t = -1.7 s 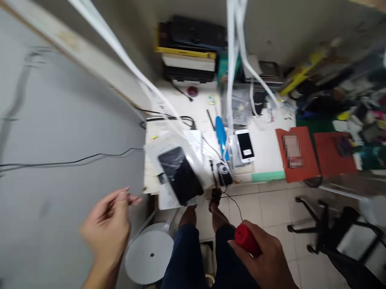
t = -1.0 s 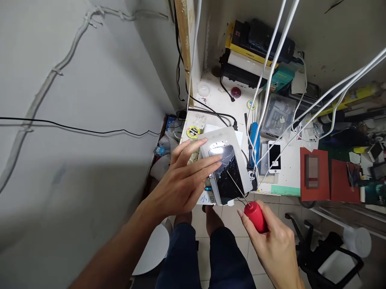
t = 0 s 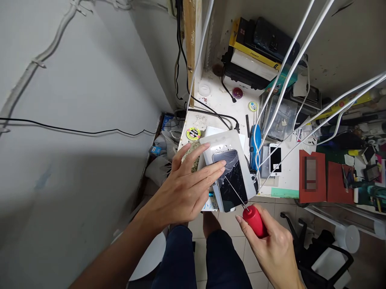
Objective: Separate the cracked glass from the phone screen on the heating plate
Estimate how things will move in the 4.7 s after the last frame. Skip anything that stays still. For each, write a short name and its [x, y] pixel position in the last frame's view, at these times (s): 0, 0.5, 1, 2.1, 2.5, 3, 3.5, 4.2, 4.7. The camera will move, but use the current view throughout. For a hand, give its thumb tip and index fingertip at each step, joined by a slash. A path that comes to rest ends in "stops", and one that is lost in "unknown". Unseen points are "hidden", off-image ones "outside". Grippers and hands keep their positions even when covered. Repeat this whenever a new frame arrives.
red-handled rotary tool with metal rod: [254, 221] [255, 226] [256, 226] [257, 229] [256, 230] [253, 224] [255, 228] stops
right hand: [242, 219]/[247, 214] [242, 225]/[247, 219] [244, 226]/[250, 220] [245, 230]/[250, 223] [245, 229]/[250, 222] [242, 223]/[247, 218] [244, 230]/[249, 220] stops

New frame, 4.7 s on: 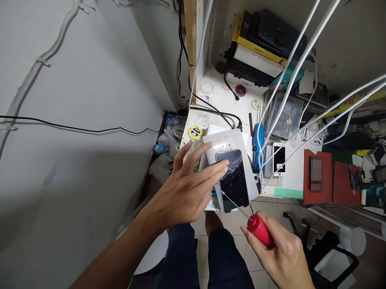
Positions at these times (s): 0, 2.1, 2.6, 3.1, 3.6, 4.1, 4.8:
red-handled rotary tool with metal rod: [259, 229] [289, 242] [284, 226] [278, 219] [274, 222] [274, 214] [271, 212]
cracked black phone screen: [233, 180] [242, 194] [243, 191] [237, 181] [235, 182] [236, 176] [233, 172]
translucent plastic tray: [231, 172] [240, 171] [241, 171] [235, 169] [233, 173] stops
right hand: [248, 230]/[253, 220] [284, 239]/[266, 221] [276, 219]/[267, 213] [264, 212]/[264, 210] [259, 212]/[256, 196] [261, 202]/[259, 190] [257, 204]/[257, 192]

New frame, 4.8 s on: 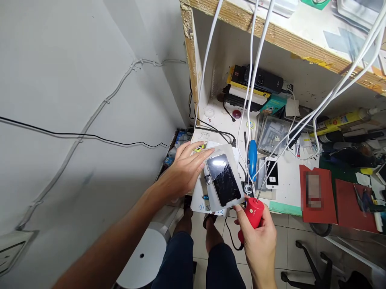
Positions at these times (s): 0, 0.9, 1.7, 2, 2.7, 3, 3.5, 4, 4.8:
red-handled rotary tool with metal rod: [252, 215] outside outside outside [319, 279] [317, 239] [306, 261] [315, 263] [306, 263]
left hand: [202, 164]/[216, 150] outside/[236, 275] [200, 167]/[198, 162] [191, 170]/[188, 165] outside/[304, 265] [347, 269]/[309, 230] [329, 276]/[296, 249] [340, 279]/[304, 251] [330, 276]/[295, 248]
right hand: [238, 204]/[245, 199] outside outside outside [302, 259]/[302, 251] [316, 218]/[314, 212] [314, 199]/[316, 194] [313, 186]/[315, 178] [308, 182]/[310, 173]

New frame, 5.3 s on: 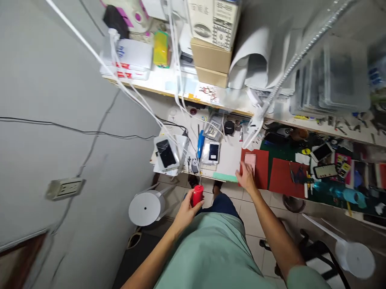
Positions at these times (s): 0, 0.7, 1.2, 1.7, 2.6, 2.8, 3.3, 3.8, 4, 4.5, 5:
red-handled rotary tool with metal rod: [197, 196] [192, 196] [182, 210] [184, 205] [190, 165] [190, 160] [192, 159] [193, 160] [193, 161] [193, 165] [193, 165]
translucent plastic tray: [166, 153] [165, 154] [172, 156] [174, 153] [170, 155] stops
left hand: [204, 200]/[201, 191] [159, 165]/[162, 156] [167, 150]/[172, 145] [158, 153]/[161, 145] [157, 163]/[160, 148] [160, 163]/[162, 148] stops
right hand: [232, 169]/[235, 164] [185, 194]/[188, 195] [172, 208]/[177, 214] [175, 204]/[181, 207] [180, 166]/[192, 165] [180, 162]/[193, 160] [183, 161]/[194, 159] [185, 162]/[195, 160] [185, 163]/[194, 161] [186, 166]/[194, 164] [186, 167]/[194, 164]

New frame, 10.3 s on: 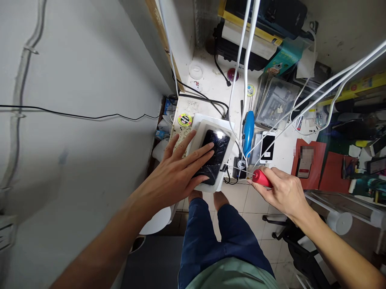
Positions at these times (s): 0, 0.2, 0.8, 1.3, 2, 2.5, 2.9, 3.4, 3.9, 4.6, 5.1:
red-handled rotary tool with metal rod: [261, 178] [261, 178] [259, 181] [259, 179] [258, 183] [258, 183] [258, 185] [255, 181] [257, 188] [252, 186] [254, 191]
right hand: [253, 180]/[259, 174] [252, 180]/[258, 174] [251, 183]/[257, 177] [251, 182]/[256, 174] [249, 185]/[256, 180] [250, 186]/[256, 180] [250, 188]/[256, 181] [245, 184]/[251, 175] [249, 192]/[254, 183] [240, 189]/[251, 183] [244, 195]/[252, 184]

